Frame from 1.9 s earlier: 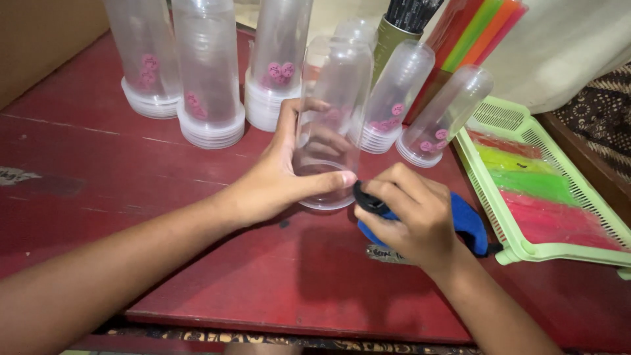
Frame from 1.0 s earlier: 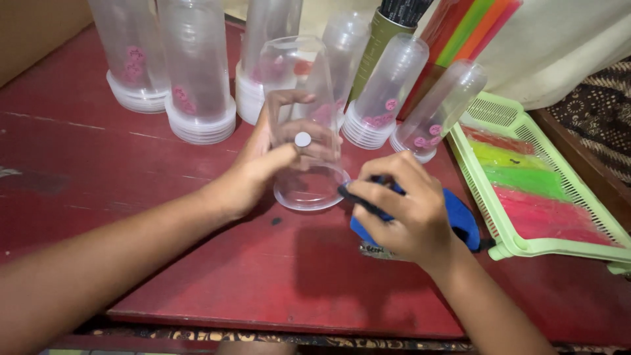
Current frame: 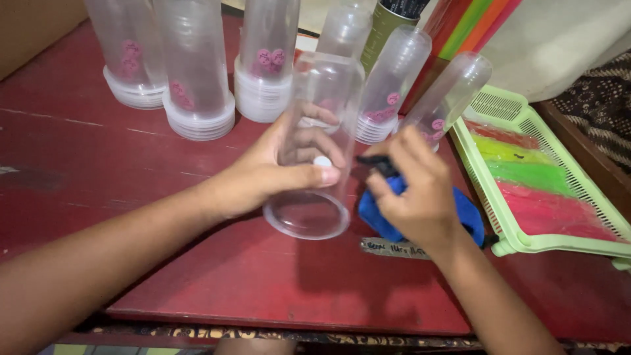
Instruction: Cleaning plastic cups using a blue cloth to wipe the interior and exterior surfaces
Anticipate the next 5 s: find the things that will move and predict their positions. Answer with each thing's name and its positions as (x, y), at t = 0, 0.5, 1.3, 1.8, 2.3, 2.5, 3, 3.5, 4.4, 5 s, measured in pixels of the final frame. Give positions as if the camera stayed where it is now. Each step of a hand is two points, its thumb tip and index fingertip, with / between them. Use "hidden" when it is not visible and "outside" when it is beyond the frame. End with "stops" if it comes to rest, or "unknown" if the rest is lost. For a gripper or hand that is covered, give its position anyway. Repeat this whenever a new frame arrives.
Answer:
clear plastic cup: (317, 145) (319, 127) (338, 150) (334, 121) (339, 157) (343, 159) (329, 139) (333, 146) (341, 159) (334, 139)
blue cloth with black trim: (394, 205) (428, 203) (396, 202) (432, 201) (391, 194) (395, 189) (425, 199) (430, 200) (385, 190) (420, 199)
left hand: (334, 178)/(336, 126) (323, 132)/(314, 92) (329, 167)/(349, 124) (308, 118)/(328, 102) (323, 146)/(350, 134) (326, 153)/(352, 141) (311, 131)/(327, 129) (323, 145)/(344, 136) (326, 160)/(346, 137) (319, 140)/(330, 111)
right hand: (371, 172)/(368, 156) (338, 206)/(335, 182) (387, 149)/(396, 143) (331, 204)/(318, 192) (403, 139)/(397, 119) (416, 134)/(413, 113) (334, 207)/(323, 190) (343, 193)/(329, 176) (406, 142)/(410, 113) (329, 213)/(303, 194)

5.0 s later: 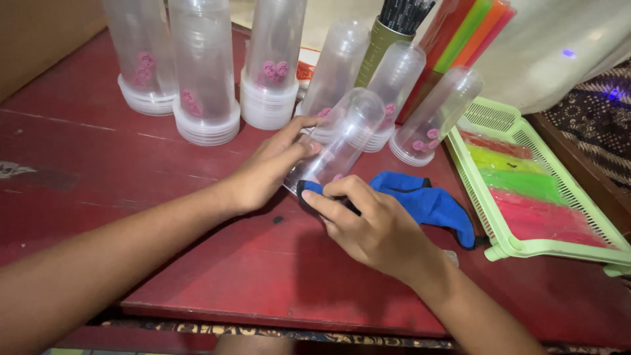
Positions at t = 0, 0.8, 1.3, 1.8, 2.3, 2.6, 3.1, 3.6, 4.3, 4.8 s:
clear plastic cup: (335, 144) (347, 164) (349, 164) (342, 143) (343, 151) (345, 156) (341, 140) (351, 151) (353, 162) (348, 153)
blue cloth with black trim: (414, 200) (380, 193) (390, 189) (428, 200) (404, 211) (387, 193) (427, 200) (404, 213) (391, 193) (390, 218)
left hand: (321, 144)/(331, 118) (326, 160)/(348, 136) (317, 156)/(333, 128) (321, 146)/(333, 115) (323, 148)/(335, 115) (324, 156)/(344, 122) (324, 148)/(329, 108) (327, 171)/(346, 116) (329, 239)/(352, 120) (344, 219)/(350, 115)
right hand: (329, 213)/(305, 193) (387, 155)/(377, 127) (412, 143)/(410, 117) (339, 205)/(315, 194) (347, 192)/(337, 163) (390, 155)/(396, 131) (340, 207)/(323, 189) (352, 189)/(334, 175) (407, 148)/(408, 125) (357, 197)/(343, 182)

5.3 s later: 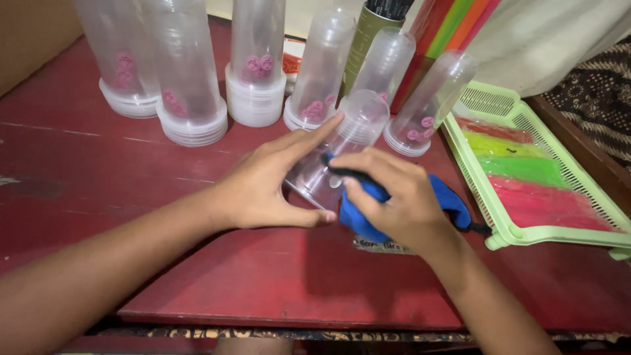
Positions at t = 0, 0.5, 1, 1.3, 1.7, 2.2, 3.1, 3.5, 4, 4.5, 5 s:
clear plastic cup: (339, 149) (347, 158) (335, 139) (336, 139) (341, 145) (341, 146) (344, 148) (343, 159) (323, 183) (334, 141) (337, 149)
blue cloth with black trim: (380, 207) (392, 178) (386, 201) (398, 199) (379, 184) (372, 185) (377, 182) (387, 176) (372, 204) (367, 210) (377, 185)
left hand: (330, 221)/(340, 114) (316, 239)/(348, 118) (326, 215)/(331, 110) (322, 211)/(338, 111) (327, 220)/(331, 109) (322, 218)/(337, 113) (318, 217)/(340, 118) (331, 229)/(356, 139) (296, 173)/(322, 136) (312, 163)/(331, 111) (335, 213)/(351, 127)
right hand: (346, 180)/(332, 164) (419, 127)/(412, 110) (339, 196)/(322, 175) (333, 195)/(313, 182) (386, 140)/(378, 118) (374, 153)/(362, 127) (380, 144)/(370, 119) (404, 131)/(395, 104) (349, 178)/(332, 158) (342, 186)/(326, 169) (381, 141)/(365, 120)

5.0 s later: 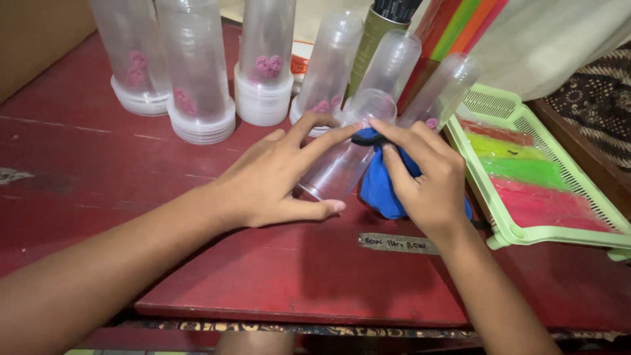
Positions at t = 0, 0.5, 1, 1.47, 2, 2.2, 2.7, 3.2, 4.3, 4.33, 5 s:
clear plastic cup: (346, 146) (356, 148) (347, 134) (352, 145) (350, 141) (354, 138) (350, 141) (351, 143) (358, 141) stops
blue cloth with black trim: (385, 182) (401, 170) (418, 191) (391, 176) (391, 191) (419, 188) (392, 174) (428, 184) (400, 176) (397, 175) (385, 187)
left hand: (344, 209)/(360, 125) (340, 218)/(345, 120) (337, 206)/(335, 108) (335, 211)/(342, 116) (331, 209)/(331, 118) (323, 199)/(335, 120) (323, 202)/(334, 120) (318, 204)/(328, 112) (312, 185)/(328, 136) (312, 185)/(328, 134) (320, 193)/(333, 95)
right hand: (388, 140)/(374, 119) (421, 129)/(422, 109) (337, 198)/(324, 180) (394, 135)/(390, 117) (362, 166)/(349, 137) (333, 198)/(316, 175) (397, 140)/(393, 104) (349, 177)/(335, 147) (415, 135)/(423, 106) (410, 137)/(416, 107) (354, 163)/(340, 133)

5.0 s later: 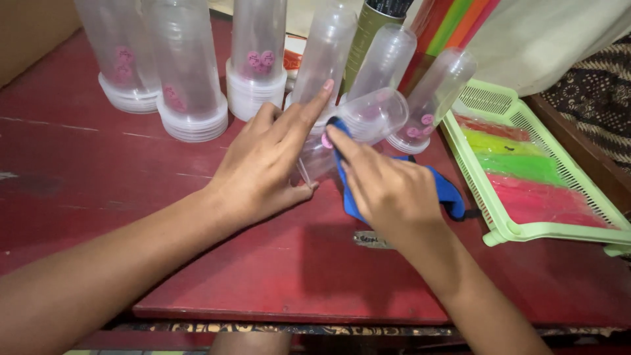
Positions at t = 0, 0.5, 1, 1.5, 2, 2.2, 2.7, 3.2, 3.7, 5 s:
clear plastic cup: (351, 134) (346, 147) (341, 135) (337, 134) (342, 119) (341, 122) (347, 125) (337, 129) (342, 124) (337, 130)
blue cloth with black trim: (380, 184) (387, 174) (382, 173) (376, 175) (401, 184) (382, 171) (420, 178) (391, 168) (403, 167) (403, 166)
left hand: (314, 191)/(326, 90) (308, 193)/(333, 104) (324, 193)/(322, 107) (329, 170)/(321, 132) (302, 132)/(307, 131) (286, 120)/(329, 123) (298, 131)/(313, 136) (278, 126)/(314, 122) (286, 134)/(301, 116) (272, 112)/(301, 119)
right hand: (348, 160)/(333, 130) (388, 141)/(390, 103) (384, 142)/(386, 100) (367, 153)/(365, 112) (355, 166)/(319, 150) (391, 136)/(374, 106) (338, 186)/(311, 162) (402, 134)/(407, 85) (422, 119)/(413, 90) (424, 124)/(437, 101)

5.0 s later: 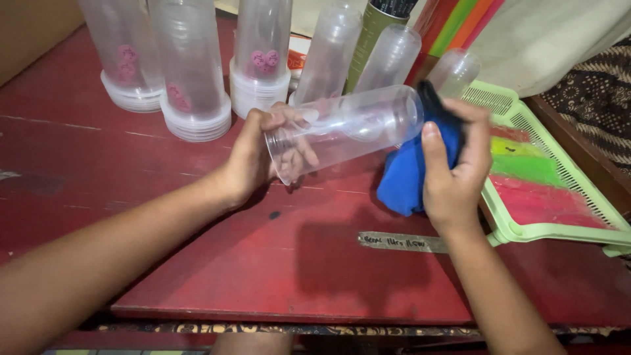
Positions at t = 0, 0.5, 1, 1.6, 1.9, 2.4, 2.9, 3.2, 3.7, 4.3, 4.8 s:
clear plastic cup: (343, 131) (336, 127) (338, 139) (330, 122) (334, 125) (349, 123) (345, 123) (343, 116) (290, 108) (303, 122) (301, 123)
blue cloth with black trim: (410, 168) (401, 167) (398, 169) (392, 169) (388, 172) (393, 173) (393, 171) (391, 161) (372, 178) (358, 184) (360, 162)
left hand: (279, 113)/(307, 119) (269, 107)/(304, 123) (268, 115)/(302, 126) (260, 96)/(289, 118) (269, 103)/(289, 115) (304, 137)/(294, 104) (292, 130)/(300, 106) (293, 127)/(313, 94) (324, 172)/(303, 105) (333, 184)/(325, 122) (325, 179)/(318, 119)
right hand: (433, 126)/(446, 103) (433, 127)/(425, 92) (434, 133)/(417, 101) (418, 129)/(416, 95) (412, 130)/(409, 97) (420, 130)/(431, 106) (420, 126)/(422, 99) (413, 130)/(429, 96) (380, 146)/(395, 139) (355, 183)/(350, 151) (374, 174)/(390, 145)

